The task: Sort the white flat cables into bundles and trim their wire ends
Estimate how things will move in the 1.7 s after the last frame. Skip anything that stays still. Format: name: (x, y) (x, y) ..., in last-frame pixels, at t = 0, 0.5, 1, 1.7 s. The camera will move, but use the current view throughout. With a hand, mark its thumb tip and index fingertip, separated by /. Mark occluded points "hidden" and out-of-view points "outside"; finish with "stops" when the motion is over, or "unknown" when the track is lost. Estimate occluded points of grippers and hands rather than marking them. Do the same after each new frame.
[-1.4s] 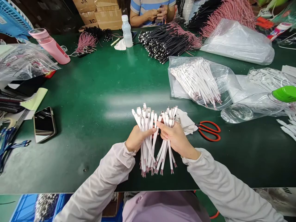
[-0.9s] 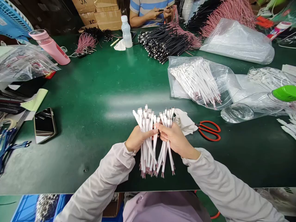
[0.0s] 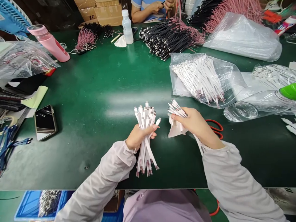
bundle of white flat cables: (187, 122) (181, 128) (174, 127) (176, 127)
crumpled white cloth: (177, 128) (166, 127) (166, 135) (167, 135)
right hand: (172, 115)/(176, 118) (164, 118)/(169, 122) (163, 122)/(170, 127) (164, 123)/(171, 127)

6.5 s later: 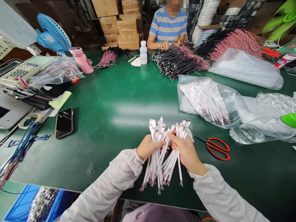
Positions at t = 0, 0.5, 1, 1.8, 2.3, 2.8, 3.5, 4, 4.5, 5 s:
left hand: (170, 143)/(167, 142) (168, 139)/(164, 136) (170, 140)/(166, 137) (172, 144)/(167, 143) (174, 146)/(171, 143) (171, 143)/(170, 142) (169, 140)/(167, 138) (167, 139)/(163, 141) (167, 138)/(166, 138) (164, 135)/(163, 137)
right hand: (167, 132)/(173, 136) (168, 130)/(170, 134) (166, 133)/(169, 136) (168, 133)/(168, 136) (166, 139)/(169, 141) (174, 128)/(172, 130) (170, 130)/(168, 134) (171, 130)/(170, 130) (170, 130)/(171, 136) (171, 129)/(168, 130)

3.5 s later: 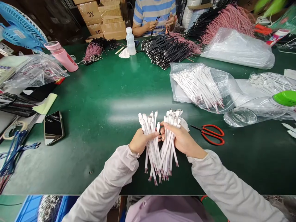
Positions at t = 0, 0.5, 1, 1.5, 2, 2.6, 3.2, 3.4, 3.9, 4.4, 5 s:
left hand: (163, 133)/(161, 131) (162, 132)/(158, 135) (161, 132)/(161, 131) (158, 129)/(158, 130) (163, 133)/(160, 135) (162, 131)/(156, 128) (159, 130)/(158, 130) (158, 129)/(157, 129) (161, 131)/(156, 129) stops
right hand: (164, 123)/(162, 127) (164, 122)/(164, 123) (163, 123)/(165, 128) (164, 122)/(161, 123) (161, 126)/(162, 127) (162, 125)/(162, 129) (162, 124)/(164, 126) (162, 125)/(163, 124) (161, 128)/(159, 128) (161, 126)/(161, 126) (160, 128)/(159, 125)

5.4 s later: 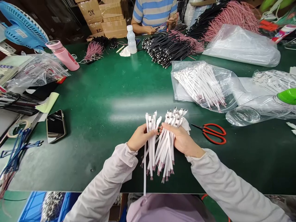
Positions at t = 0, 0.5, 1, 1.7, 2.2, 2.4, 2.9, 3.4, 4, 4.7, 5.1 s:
bundle of white flat cables: (151, 143) (150, 142) (151, 143) (151, 145) (152, 146) (151, 145) (150, 145) (155, 149) (155, 140) (156, 143) (147, 156)
left hand: (160, 130)/(158, 130) (162, 131)/(160, 129) (162, 129)/(159, 129) (163, 132)/(160, 133) (164, 132)/(161, 133) (161, 130)/(160, 130) (161, 129)/(157, 133) (164, 137)/(163, 135) (164, 132)/(159, 133) (161, 132)/(160, 136) (163, 134)/(160, 138)
right hand: (162, 123)/(162, 124) (160, 127)/(159, 122) (162, 123)/(162, 123) (163, 123)/(163, 123) (161, 125)/(161, 124) (162, 125)/(162, 123) (164, 122)/(163, 122) (162, 123)/(162, 127) (161, 127)/(159, 124) (161, 126)/(161, 124) (160, 129)/(158, 125)

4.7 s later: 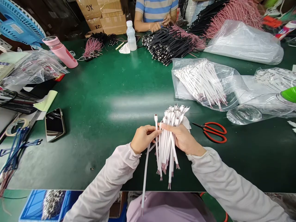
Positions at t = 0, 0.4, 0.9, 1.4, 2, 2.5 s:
bundle of white flat cables: (156, 142) (147, 155) (139, 175) (149, 150) hidden hidden
bundle of white flat cables: (169, 139) (168, 141) (182, 142) (200, 176) (236, 205) (269, 183)
left hand: (162, 131)/(161, 135) (163, 132)/(160, 137) (149, 146)/(151, 148) (148, 151)/(149, 151) (246, 180)/(215, 141) (233, 115)/(230, 99)
right hand: (161, 124)/(161, 123) (160, 128)/(158, 124) (171, 124)/(169, 124) (189, 152)/(185, 151) (225, 192)/(215, 195) (261, 173)/(239, 159)

